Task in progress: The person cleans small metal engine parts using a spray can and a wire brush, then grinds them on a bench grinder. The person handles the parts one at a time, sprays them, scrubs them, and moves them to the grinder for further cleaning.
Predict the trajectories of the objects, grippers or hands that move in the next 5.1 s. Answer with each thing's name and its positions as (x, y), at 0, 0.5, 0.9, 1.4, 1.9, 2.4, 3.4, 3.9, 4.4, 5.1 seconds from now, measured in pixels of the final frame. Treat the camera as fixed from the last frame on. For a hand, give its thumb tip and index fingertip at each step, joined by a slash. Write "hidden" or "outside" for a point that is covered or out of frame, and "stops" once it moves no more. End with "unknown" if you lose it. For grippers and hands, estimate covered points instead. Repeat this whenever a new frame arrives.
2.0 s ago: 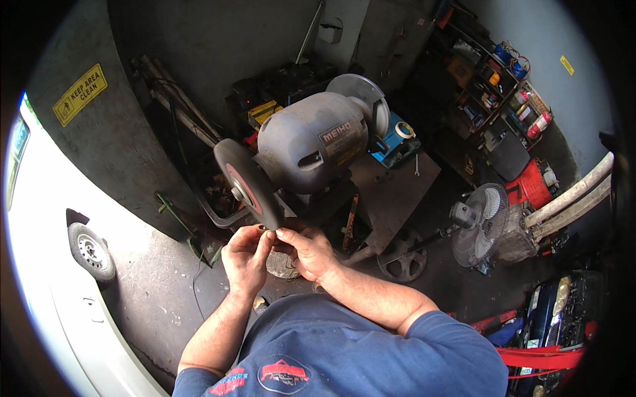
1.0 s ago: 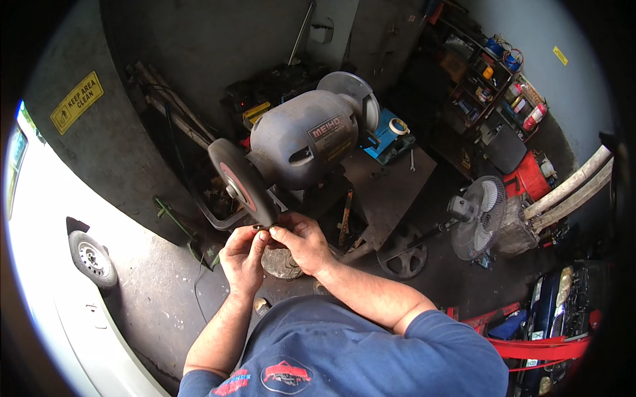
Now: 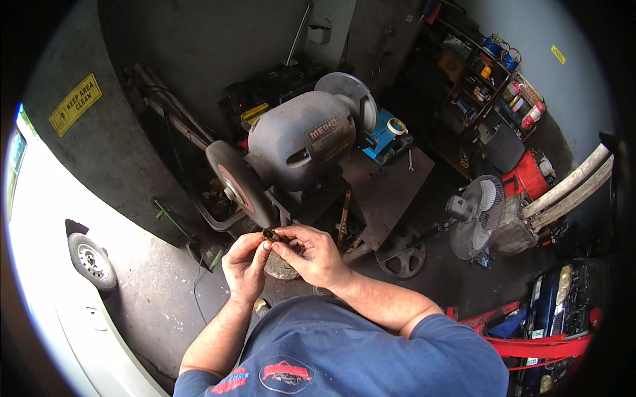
small metal rocker arm: (273, 236) (264, 232) (262, 230) (270, 237) (269, 237) (259, 232) (264, 255) (273, 254) (268, 239) (273, 232)
left hand: (271, 245)/(269, 238) (259, 238)/(260, 233) (259, 236)/(261, 232) (263, 247)/(264, 239) (273, 248)/(266, 236) (261, 235)/(251, 240) (267, 263)/(256, 252) (274, 260)/(266, 245) (262, 246)/(266, 238) (268, 232)/(270, 230)
right hand: (277, 247)/(275, 233) (267, 234)/(265, 235) (267, 234)/(266, 234) (276, 244)/(271, 240) (277, 236)/(271, 237) (269, 228)/(259, 230) (276, 262)/(267, 243) (282, 261)/(276, 247) (273, 245)/(271, 241) (278, 231)/(271, 227)

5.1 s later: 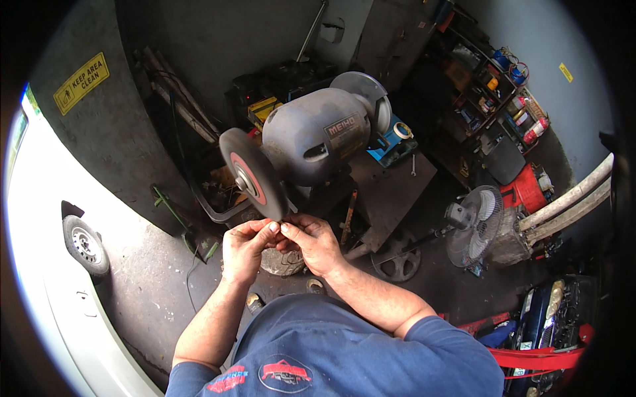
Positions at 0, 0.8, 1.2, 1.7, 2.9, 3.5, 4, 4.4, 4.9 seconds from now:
small metal rocker arm: (279, 226) (274, 234) (272, 228) (275, 226) (267, 227) (275, 227) (259, 219) (276, 233) (269, 226)
left hand: (275, 226)/(275, 224) (263, 237)/(268, 227) (259, 224)/(261, 222) (260, 222)/(262, 221) (266, 233)/(268, 224) (269, 226)/(270, 224) (258, 226)/(262, 223) (274, 238)/(271, 223) (264, 230)/(263, 222)
right hand: (285, 226)/(277, 222) (285, 233)/(270, 236) (283, 226)/(275, 231) (286, 224)/(279, 231) (276, 226)/(272, 237) (281, 219)/(275, 228) (272, 219)/(265, 230) (288, 233)/(279, 240) (275, 229)/(269, 227)

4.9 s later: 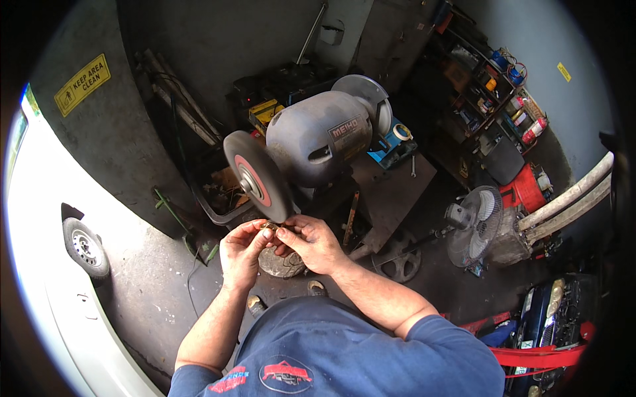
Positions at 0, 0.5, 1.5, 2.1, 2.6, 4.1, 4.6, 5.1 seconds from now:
small metal rocker arm: (272, 227) (271, 225) (274, 241) (273, 230) (270, 225) (277, 231) (270, 240) (273, 243)
left hand: (268, 232)/(266, 223) (270, 228)/(264, 221) (270, 248)/(261, 237) (273, 239)/(268, 233) (271, 228)/(267, 225) (282, 235)/(273, 229) (276, 251)/(267, 237) (261, 237)/(265, 237)
right hand: (279, 230)/(273, 229) (281, 224)/(272, 224) (279, 246)/(273, 237) (285, 231)/(277, 232) (281, 222)/(274, 229) (290, 228)/(281, 229) (275, 242)/(269, 232) (276, 252)/(276, 238)

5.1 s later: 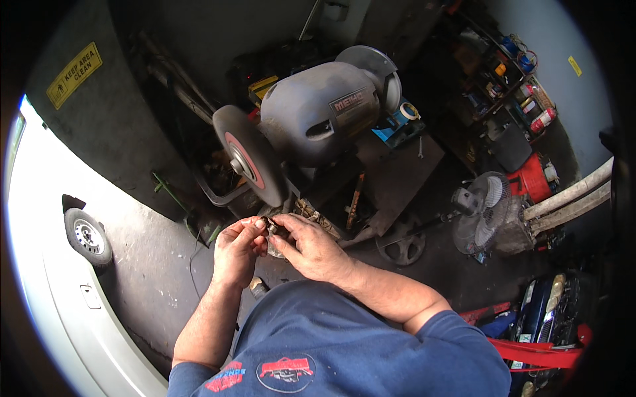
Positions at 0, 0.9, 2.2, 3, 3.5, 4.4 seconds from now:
small metal rocker arm: (270, 227) (274, 208) (289, 218) (272, 211) (307, 227) (275, 274)
orange hacksaw blade scraper: (355, 201) (355, 201) (355, 201) (355, 201) (355, 201) (370, 196)
left hand: (257, 221)/(262, 221) (261, 206)/(265, 207) (280, 222)/(281, 218) (266, 210)/(270, 210) (298, 236)/(301, 221) (288, 279)/(277, 259)
right hand: (272, 238)/(273, 223) (278, 213)/(278, 216) (288, 233)/(292, 222) (277, 208)/(271, 228) (307, 246)/(314, 235) (362, 198)/(364, 199)

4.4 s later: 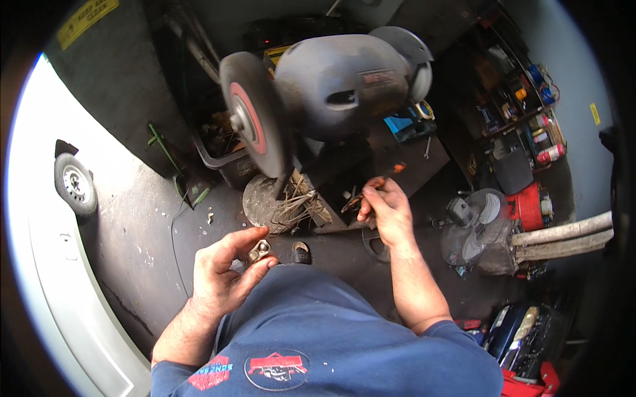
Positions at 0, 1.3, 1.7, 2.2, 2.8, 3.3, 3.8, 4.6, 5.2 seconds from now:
small metal rocker arm: (258, 252) (144, 288) (148, 286) (147, 288) (154, 302) (162, 305) (160, 309) (159, 298) (154, 295)
orange hacksaw blade scraper: (376, 186) (127, 279) (126, 276) (128, 275) (131, 274) (144, 267) (140, 266) (141, 270) (140, 304)
left hand: (273, 260)/(264, 235) (155, 297)/(144, 273) (153, 300)/(152, 277) (154, 303)/(152, 279) (161, 316)/(157, 291) (166, 318)/(168, 302) (164, 325)/(169, 309) (165, 310)/(161, 290) (163, 301)/(156, 278)
right hand: (366, 186)/(367, 187) (153, 298)/(145, 285) (147, 293)/(141, 279) (149, 294)/(142, 278) (156, 295)/(140, 287) (162, 302)/(149, 297) (158, 307)/(145, 308) (159, 299)/(149, 290) (156, 301)/(142, 287)

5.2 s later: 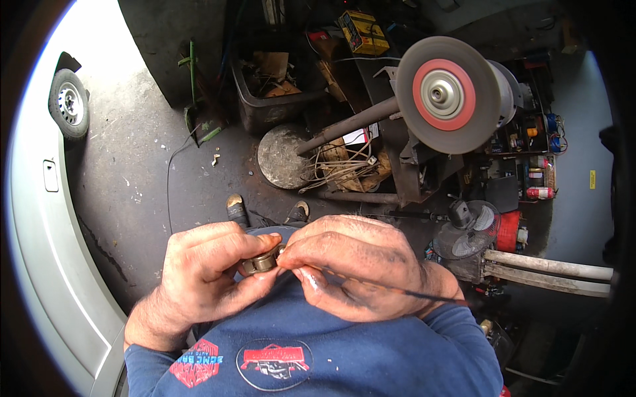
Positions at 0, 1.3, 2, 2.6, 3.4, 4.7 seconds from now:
small metal rocker arm: (261, 261) (262, 267) (260, 260) (274, 274) (276, 273) hidden
orange hacksaw blade scraper: (376, 284) (396, 254) (401, 245) (405, 237) (390, 228) (365, 260)
left hand: (275, 268)/(274, 237) (274, 289)/(276, 255) (274, 281)/(276, 245) (282, 292)/(287, 263) (282, 289)/(286, 264) (288, 221)/(301, 264)
right hand: (301, 273)/(294, 255) (311, 269)/(296, 267) (313, 264)/(295, 265) (325, 273)/(314, 272) (318, 267)/(308, 268) (308, 245)/(306, 229)

